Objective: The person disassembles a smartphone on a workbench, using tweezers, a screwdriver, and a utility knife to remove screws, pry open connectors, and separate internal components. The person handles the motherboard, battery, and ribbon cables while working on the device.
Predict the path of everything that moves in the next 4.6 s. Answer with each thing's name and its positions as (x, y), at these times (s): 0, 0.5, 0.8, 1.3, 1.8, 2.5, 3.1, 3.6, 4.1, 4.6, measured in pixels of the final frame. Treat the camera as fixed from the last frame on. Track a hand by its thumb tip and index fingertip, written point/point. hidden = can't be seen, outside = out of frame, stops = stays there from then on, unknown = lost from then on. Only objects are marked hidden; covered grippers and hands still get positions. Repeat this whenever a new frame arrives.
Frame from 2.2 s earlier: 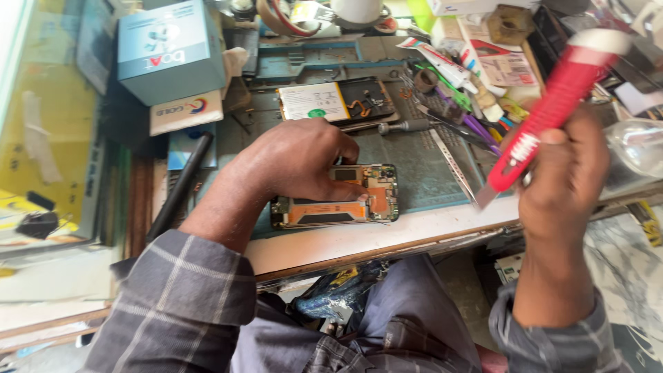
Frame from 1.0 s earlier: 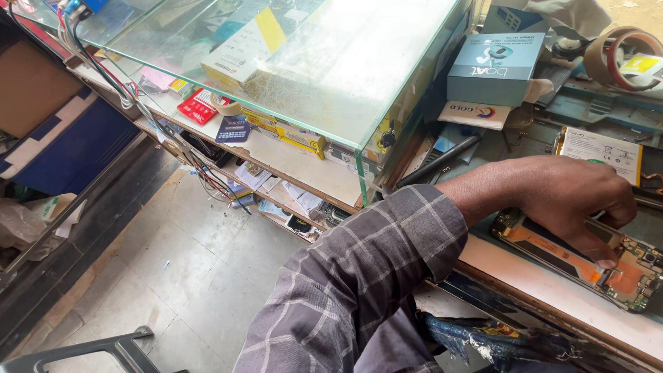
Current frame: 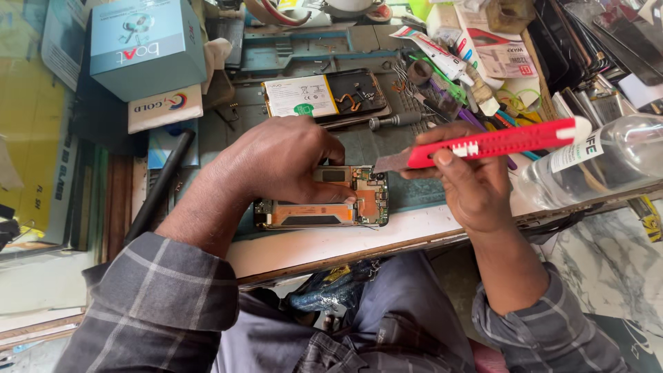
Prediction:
red utility knife: (485, 144) (533, 165) (518, 168) (508, 170) (510, 145) (503, 129) (479, 112) (468, 108) (493, 115) (476, 109)
opened smartphone with orange ribbon cable: (321, 198) (354, 191) (353, 193) (353, 193) (353, 193) (352, 193) (350, 196) stops
left hand: (345, 200)/(332, 166) (376, 199)/(366, 164) (375, 200)/(370, 167) (375, 199)/(370, 168) (375, 201)/(367, 169) (377, 203)/(368, 169) (376, 206)/(359, 171) (378, 207)/(357, 170) (377, 202)/(359, 167) (381, 206)/(356, 171)
right hand: (440, 149)/(426, 135) (445, 176)/(451, 159) (438, 180)/(442, 167) (434, 180)/(437, 168) (430, 173)/(430, 161) (432, 164)/(432, 155) (429, 151)/(426, 142) (426, 146)/(421, 139) (435, 148)/(430, 142) (431, 142)/(427, 140)

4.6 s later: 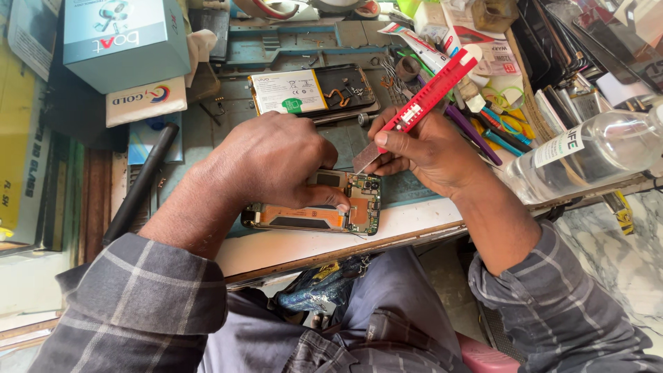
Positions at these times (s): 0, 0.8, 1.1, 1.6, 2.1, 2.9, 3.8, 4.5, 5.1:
red utility knife: (420, 106) (448, 113) (495, 100) (431, 169) (379, 159) stops
grey precision screwdriver: (370, 118) (370, 118) (370, 118) (370, 118) (398, 118) (436, 159) (425, 174) (414, 178) (407, 195)
right hand: (380, 137)/(377, 134) (396, 137)/(389, 130) (440, 137)/(449, 159) (428, 185)/(466, 164) (406, 127)/(400, 104) (418, 172)/(464, 122) (402, 187)/(448, 141) (393, 191)/(432, 148) (384, 207)/(420, 169)

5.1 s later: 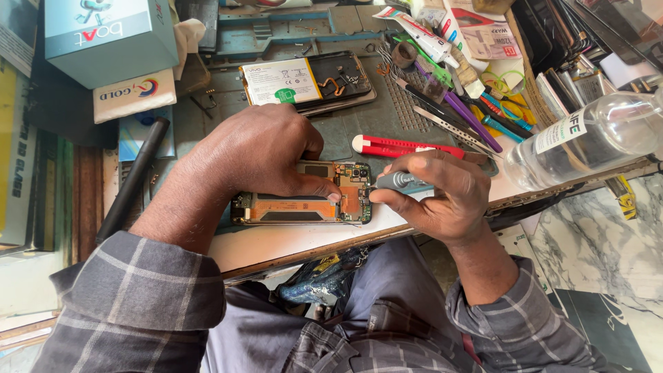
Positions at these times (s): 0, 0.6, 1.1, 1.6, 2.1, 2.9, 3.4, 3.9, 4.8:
grey precision screwdriver: (399, 181) (397, 166) (393, 168) (395, 167) (393, 169) (393, 168) (394, 166) (394, 167) (395, 161)
right hand: (377, 196)/(413, 155) (385, 182)/(412, 133) (382, 193)/(406, 139) (394, 176)/(409, 133) (392, 176)/(406, 132) (400, 170)/(407, 130) (401, 173)/(410, 129) (398, 176)/(407, 133) (389, 175)/(412, 119)

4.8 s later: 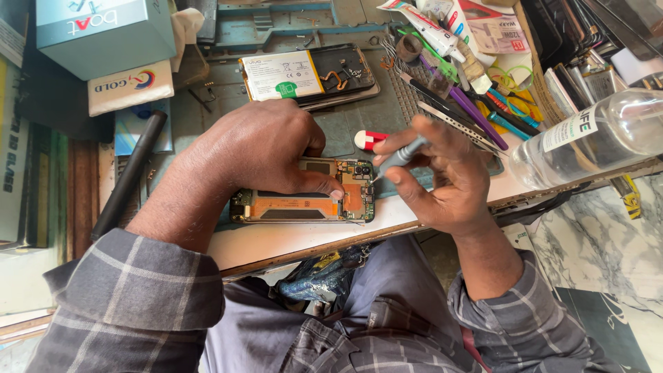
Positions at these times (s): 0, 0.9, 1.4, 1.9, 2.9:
grey precision screwdriver: (399, 157) (423, 103) outside outside outside
opened smartphone with orange ribbon cable: (302, 192) (301, 185) (298, 181) stops
left hand: (336, 196)/(291, 163) (331, 186)/(290, 156) (329, 183)/(288, 153) (329, 178)/(293, 146) (328, 177)/(295, 149)
right hand: (393, 172)/(418, 115) (418, 112)/(475, 28) outside outside outside

